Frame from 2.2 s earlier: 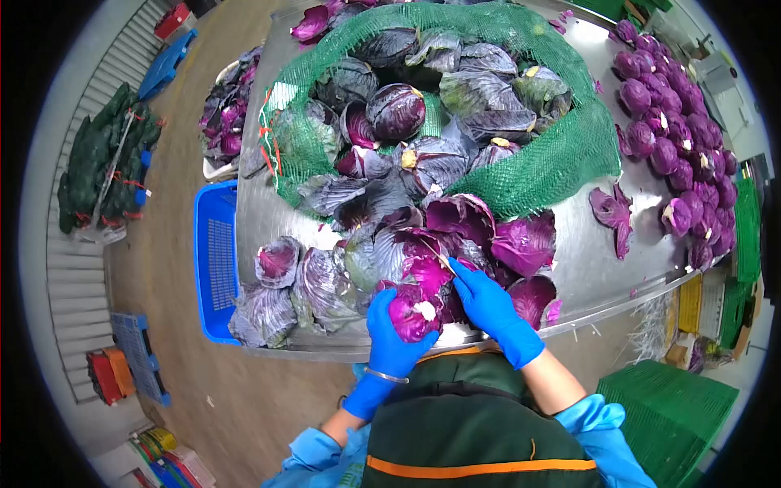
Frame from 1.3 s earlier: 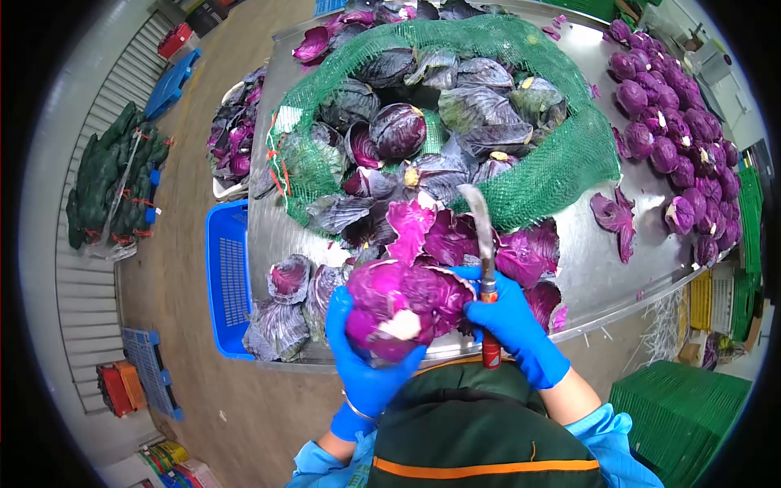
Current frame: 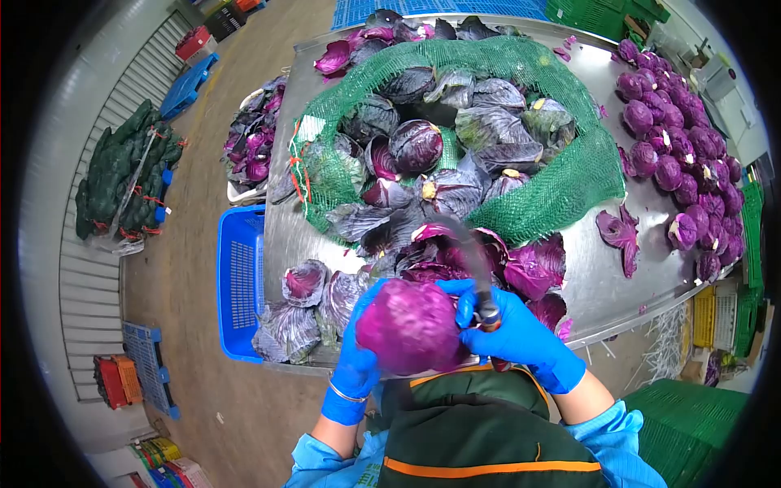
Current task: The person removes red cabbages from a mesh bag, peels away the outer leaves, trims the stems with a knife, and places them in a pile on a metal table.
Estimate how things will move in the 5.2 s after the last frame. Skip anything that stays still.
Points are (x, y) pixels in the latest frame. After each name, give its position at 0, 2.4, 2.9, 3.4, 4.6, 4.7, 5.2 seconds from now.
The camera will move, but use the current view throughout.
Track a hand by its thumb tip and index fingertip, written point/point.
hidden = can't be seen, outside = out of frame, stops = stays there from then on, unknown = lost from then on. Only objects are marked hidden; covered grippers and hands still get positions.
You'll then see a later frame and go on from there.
curved knife with red handle: (483, 293) hidden hidden (668, 353) (691, 342) (656, 370) (681, 322)
red cabbage: (411, 327) (623, 331) (647, 336) (679, 341) (690, 334) (688, 326) (696, 267)

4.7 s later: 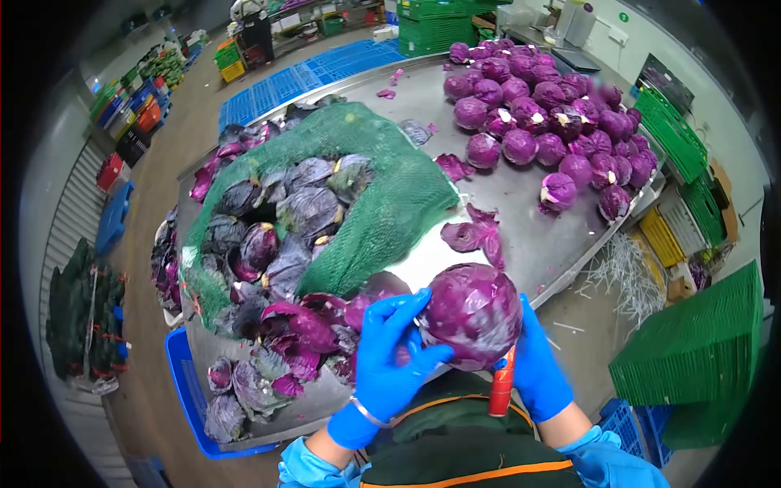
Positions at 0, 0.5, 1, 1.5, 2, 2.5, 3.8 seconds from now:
curved knife with red handle: (506, 364) (532, 296) (548, 216) (594, 123) (547, 106) hidden (406, 304)
red cabbage: (470, 315) (489, 239) (493, 209) (586, 95) (546, 67) hidden hidden
red cabbage: (290, 266) (290, 266) (290, 266) (290, 266) (290, 266) (290, 266) (273, 283)
bunch of loose purple leaves: (330, 327) (330, 327) (330, 327) (323, 331) (317, 335) (311, 339) hidden
left hand: (447, 354)/(422, 295) (461, 238)/(453, 223) (521, 239)/(494, 221) (462, 224)/(460, 223) (471, 256)/(465, 241) (403, 359)/(378, 335) (266, 285)/(264, 275)
right hand: (513, 300)/(480, 296) (529, 251)/(505, 262) (527, 226)/(522, 205) (600, 107)/(591, 108) (540, 92)/(529, 93) (368, 320)/(331, 306) (392, 326)/(383, 305)

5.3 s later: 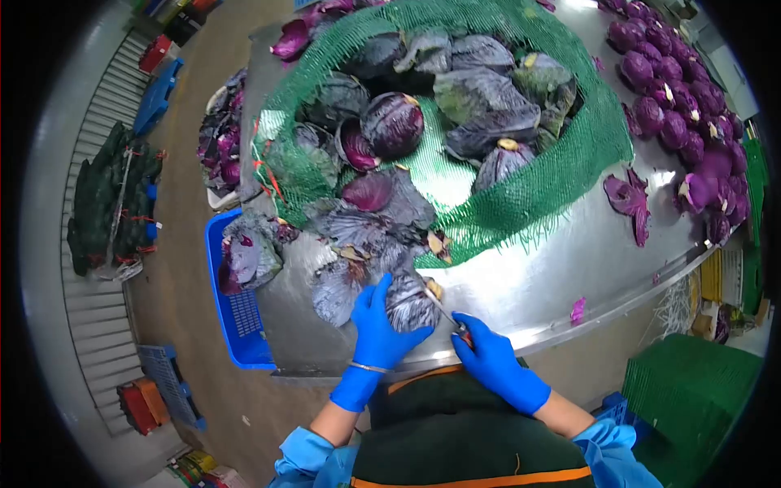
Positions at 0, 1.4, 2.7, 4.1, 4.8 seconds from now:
curved knife with red handle: (453, 321) (448, 314) (443, 264) (443, 265) (480, 270)
red cabbage: (406, 303) (392, 315) (388, 320) (402, 319) (358, 323)
left hand: (428, 329)/(383, 276) (420, 328)/(364, 296) (398, 342)/(373, 303) (418, 348)/(386, 289) (339, 347)/(354, 304)
right hand: (457, 338)/(461, 312) (440, 325)/(436, 291) (437, 281)/(443, 271) (438, 279)/(442, 268) (462, 277)/(463, 287)

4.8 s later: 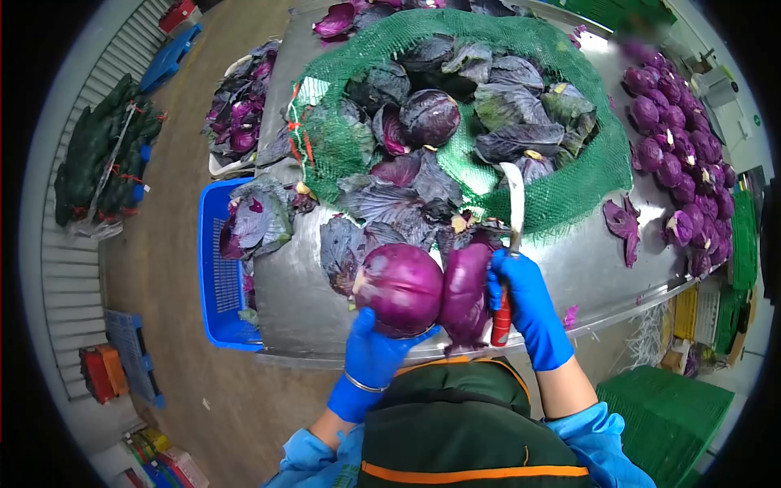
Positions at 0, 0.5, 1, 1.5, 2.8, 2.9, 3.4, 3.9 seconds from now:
curved knife with red handle: (511, 254) (503, 271) (472, 310) (469, 304) (524, 253) (530, 254) (472, 291) (614, 267)
red cabbage: (398, 289) (409, 281) (407, 311) (404, 306) (393, 307) (358, 295) (404, 294) (591, 322)
broad purple cabbage leaf: (467, 290) (482, 299) (481, 255) stops
glossy purple cabbage leaf: hidden hidden hidden hidden (456, 277) (462, 274) (492, 280) (523, 285)
left hand: (371, 315)/(383, 276) (396, 314)/(364, 245) (425, 346)/(401, 273) (417, 341)/(385, 263) (424, 346)/(354, 281) (368, 334)/(328, 271) (381, 332)/(362, 249) (572, 370)/(588, 358)
right hand: (495, 258)/(494, 268) (460, 302)/(461, 262) (443, 324)/(441, 277) (476, 325)/(464, 288) (480, 275)/(486, 275) (506, 263)/(509, 269) (475, 289)/(453, 251) (609, 291)/(575, 270)

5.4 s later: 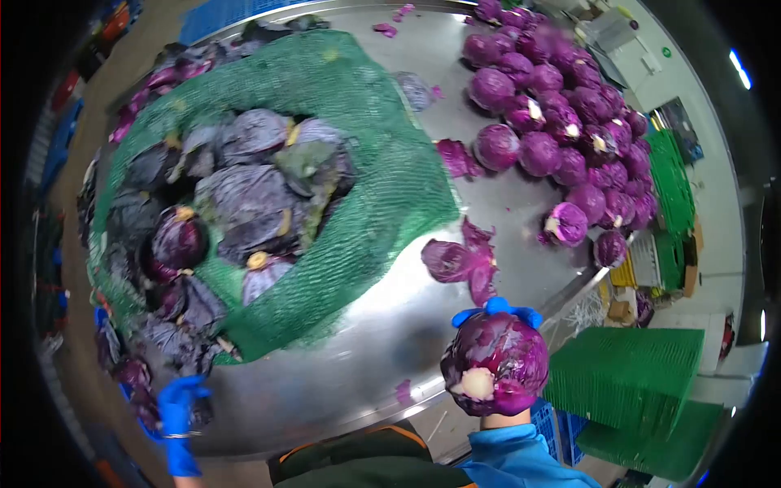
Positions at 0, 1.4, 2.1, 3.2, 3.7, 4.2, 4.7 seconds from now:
curved knife with red handle: hidden (250, 399) (282, 383) (254, 402) (214, 466) (227, 437) (300, 407)
red cabbage: (494, 364) (284, 371) (274, 401) (192, 401) (212, 419) (211, 426) (189, 385)
long purple cabbage leaf: hidden hidden (280, 383) (243, 328) (232, 329) stops
crinkled purple cabbage leaf: hidden hidden hidden hidden hidden (244, 412) (290, 409)
left hand: (194, 391)/(197, 381) (266, 420)/(223, 383) (250, 460)/(206, 412) (156, 439)/(174, 424) outside/(143, 435) outside/(154, 478) (152, 432)/(167, 403)
right hand: (531, 334)/(526, 308) (268, 417)/(255, 396) (258, 395)/(273, 380) (219, 414)/(234, 374) (200, 476)/(183, 447) (213, 454)/(217, 444) (275, 425)/(272, 388)

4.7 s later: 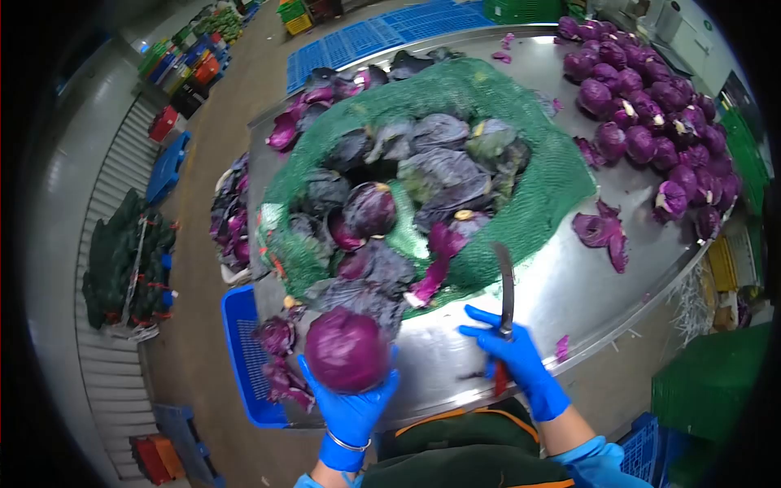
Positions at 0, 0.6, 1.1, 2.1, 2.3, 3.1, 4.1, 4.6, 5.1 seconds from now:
curved knife with red handle: (505, 320) (679, 209) (619, 212) (428, 365) (427, 370) (435, 345) (408, 344) (386, 332) (366, 322)
red cabbage: (347, 350) (672, 194) stops
red cabbage: (442, 183) (445, 183) (406, 217) (392, 351) (390, 354) (377, 351) (391, 369) (392, 361) (383, 380)
crinkled purple cabbage leaf: (461, 360) (508, 352) stops
left hand: (327, 362)/(357, 332) (478, 175)/(426, 141) (410, 222)/(368, 191) (406, 375)/(358, 338) (402, 378)/(356, 338) (366, 370)/(339, 338) (398, 401)/(367, 356) (400, 372)/(351, 338) (387, 402)/(342, 369)
right hand: (483, 336)/(476, 311) (694, 185)/(683, 182) (617, 202)/(603, 197) (426, 374)/(435, 364) (426, 381)/(433, 371) (434, 358)/(437, 348) (395, 348)/(395, 311) (393, 349)/(378, 332) (373, 327)/(371, 306)

